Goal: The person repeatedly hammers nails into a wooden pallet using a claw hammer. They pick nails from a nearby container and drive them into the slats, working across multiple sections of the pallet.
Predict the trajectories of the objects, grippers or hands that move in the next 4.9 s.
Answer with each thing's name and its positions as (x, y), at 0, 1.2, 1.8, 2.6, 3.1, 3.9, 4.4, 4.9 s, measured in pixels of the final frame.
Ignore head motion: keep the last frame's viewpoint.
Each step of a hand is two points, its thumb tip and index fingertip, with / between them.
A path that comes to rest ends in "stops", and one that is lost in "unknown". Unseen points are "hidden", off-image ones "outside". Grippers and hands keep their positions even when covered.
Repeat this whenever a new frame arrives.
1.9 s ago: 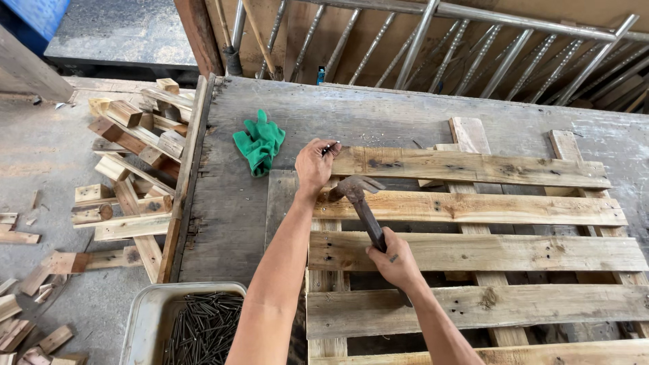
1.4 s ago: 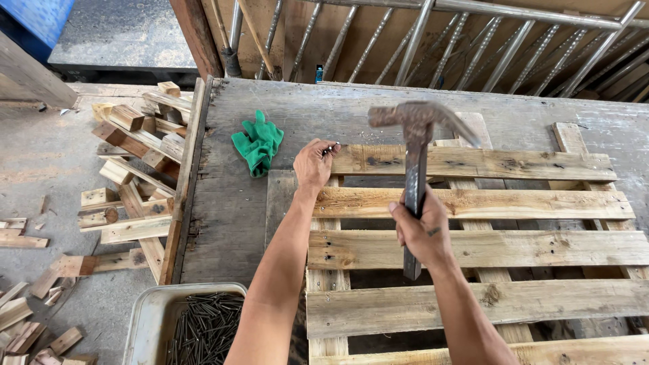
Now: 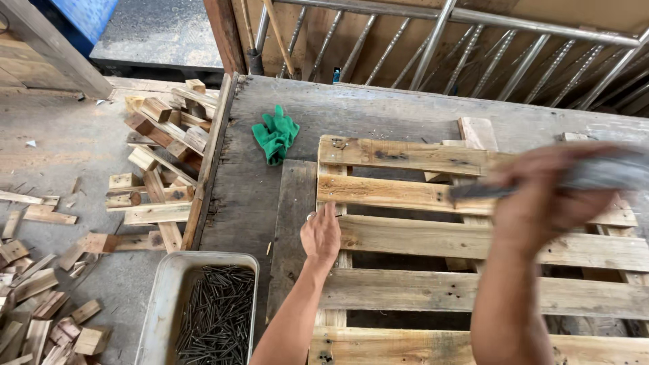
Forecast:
rusty claw hammer: (578, 174) (549, 152) (563, 144) (368, 167) (449, 271) outside outside outside
handful of dark nails: (312, 216) (316, 214) (318, 213) (323, 213) (340, 259) (380, 359) outside hidden
left hand: (331, 215)/(331, 206) (332, 214)/(332, 201) (336, 213)/(337, 204) (338, 212)/(341, 203) (336, 196)/(338, 207) (383, 336)/(393, 336) outside (399, 325)/(398, 316)
right hand: (544, 154)/(537, 156) (458, 151)/(453, 153) (460, 124)/(464, 126) (358, 190)/(368, 187) (403, 256)/(406, 261) outside outside outside

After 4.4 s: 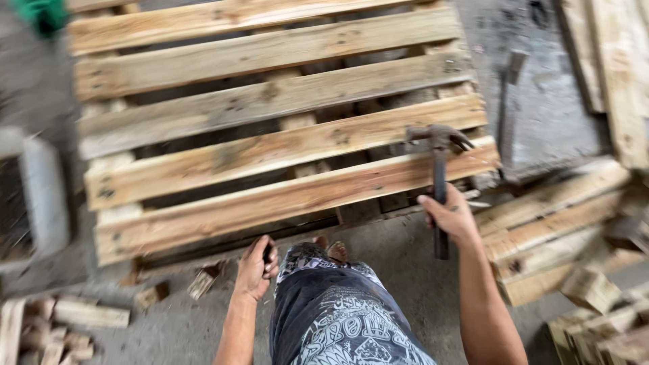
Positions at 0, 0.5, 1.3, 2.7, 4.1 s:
rusty claw hammer: (439, 174) (442, 177) (448, 190) (455, 191) (440, 196)
wooden slatted pallet: (289, 86) (276, 87) (275, 95) (295, 103) (290, 111)
handful of dark nails: (269, 253) hidden hidden hidden (337, 285)
left hand: (265, 239)/(270, 242) (263, 179)/(265, 173) (265, 183)/(269, 176) (262, 139)/(271, 132) (334, 280)/(338, 273)
right hand: (421, 198)/(428, 195) (423, 193)/(451, 171) (379, 208)/(396, 171) (391, 206)/(403, 183) (435, 216)/(429, 213)

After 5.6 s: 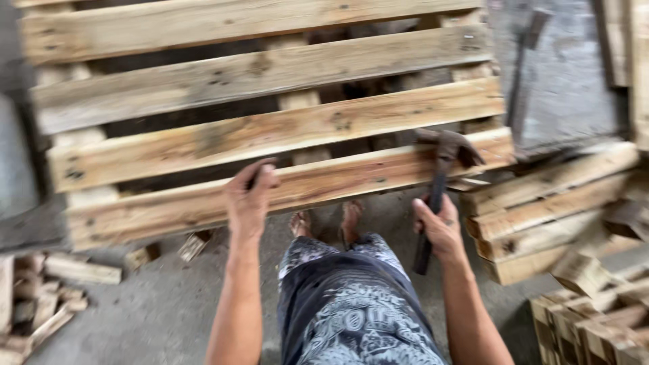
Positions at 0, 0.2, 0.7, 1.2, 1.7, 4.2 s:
rusty claw hammer: (438, 185) (440, 181) (510, 189) (438, 202) (395, 217) (385, 217)
handful of dark nails: (253, 179) (274, 175) (307, 188) (315, 190) (317, 194) (277, 168)
left hand: (268, 171)/(270, 164) (293, 171)/(293, 167) (323, 190)/(319, 186) (326, 191)/(325, 190) (322, 193)/(331, 191) (285, 162)/(289, 153)
right hand: (416, 201)/(423, 202) (430, 195)/(426, 197) (475, 211)/(473, 199) (425, 239)/(423, 219) (397, 246)/(401, 221) (378, 239)/(383, 229)

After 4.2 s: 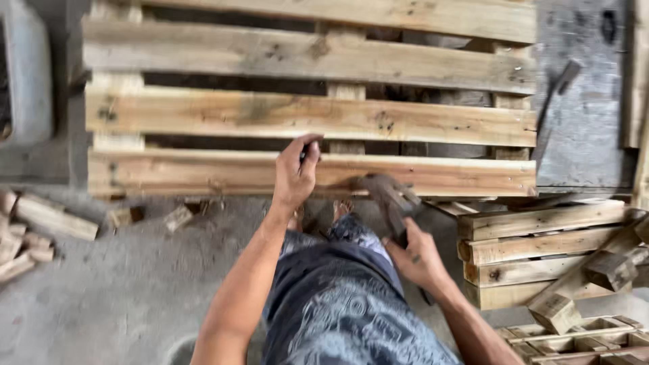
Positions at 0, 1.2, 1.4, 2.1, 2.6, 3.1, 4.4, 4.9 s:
rusty claw hammer: (396, 223) (422, 83) (427, 56) outside outside outside outside outside
handful of dark nails: (304, 154) (256, 79) (275, 28) (312, 41) (303, 39) outside outside outside
left hand: (315, 149)/(320, 142) (264, 79)/(270, 78) (284, 22)/(294, 24) (316, 31)/(318, 37) (313, 22)/(314, 26) outside outside outside

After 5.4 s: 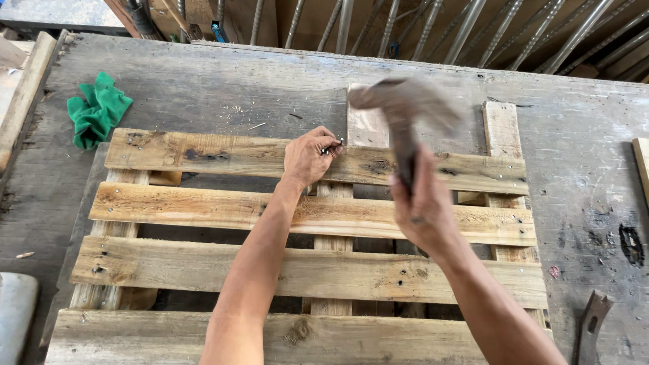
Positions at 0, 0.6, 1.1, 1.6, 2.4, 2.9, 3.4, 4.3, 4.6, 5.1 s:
rusty claw hammer: (405, 147) (401, 138) (570, 154) (566, 160) (429, 166) (384, 179) (389, 187) (382, 189) (379, 189) (388, 167)
handful of dark nails: (328, 149) (307, 137) (301, 132) (296, 131) (298, 125) (296, 119) (296, 170) (321, 158) (325, 156) (329, 159)
left hand: (339, 148)/(339, 149) (312, 135)/(321, 113) (304, 131)/(306, 110) (301, 129)/(301, 110) (302, 121)/(298, 104) (300, 122)/(299, 107) (282, 156)/(293, 148) (330, 152)/(327, 151) (331, 156)/(332, 145) (336, 159)/(338, 152)
right hand: (393, 179)/(402, 155) (395, 164)/(406, 143) (476, 140)/(459, 164) (521, 145)/(551, 121) (414, 179)/(423, 175) (382, 203)/(395, 197) (389, 213)/(402, 213) (379, 216)/(395, 215) (375, 212)/(392, 215) (384, 195)/(390, 198)

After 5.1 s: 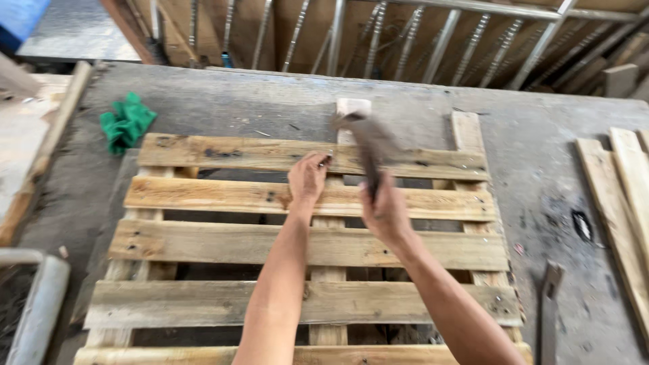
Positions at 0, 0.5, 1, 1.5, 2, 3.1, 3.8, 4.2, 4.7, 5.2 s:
rusty claw hammer: (370, 162) (532, 147) (386, 172) (359, 175) (359, 185) (358, 185) (372, 193) (411, 182) (369, 210) (399, 197)
handful of dark nails: (322, 163) (269, 208) (276, 209) (274, 205) (280, 209) (279, 214) (278, 195) (323, 189) (326, 190) (281, 212)
left hand: (328, 162)/(330, 157) (277, 192)/(281, 197) (282, 203)/(278, 202) (277, 197)/(278, 194) (286, 203)/(288, 202) (290, 204)/(292, 203) (290, 184)/(292, 183) (329, 186)/(327, 181) (332, 186)/(331, 181) (287, 205)/(286, 203)
right hand: (368, 185)/(373, 188) (447, 185)/(452, 169) (382, 199)/(389, 196) (354, 198)/(362, 193) (354, 203)/(362, 197) (353, 205)/(361, 201) (368, 213)/(376, 213) (394, 213)/(401, 213) (370, 235)/(377, 234) (393, 221)/(399, 213)

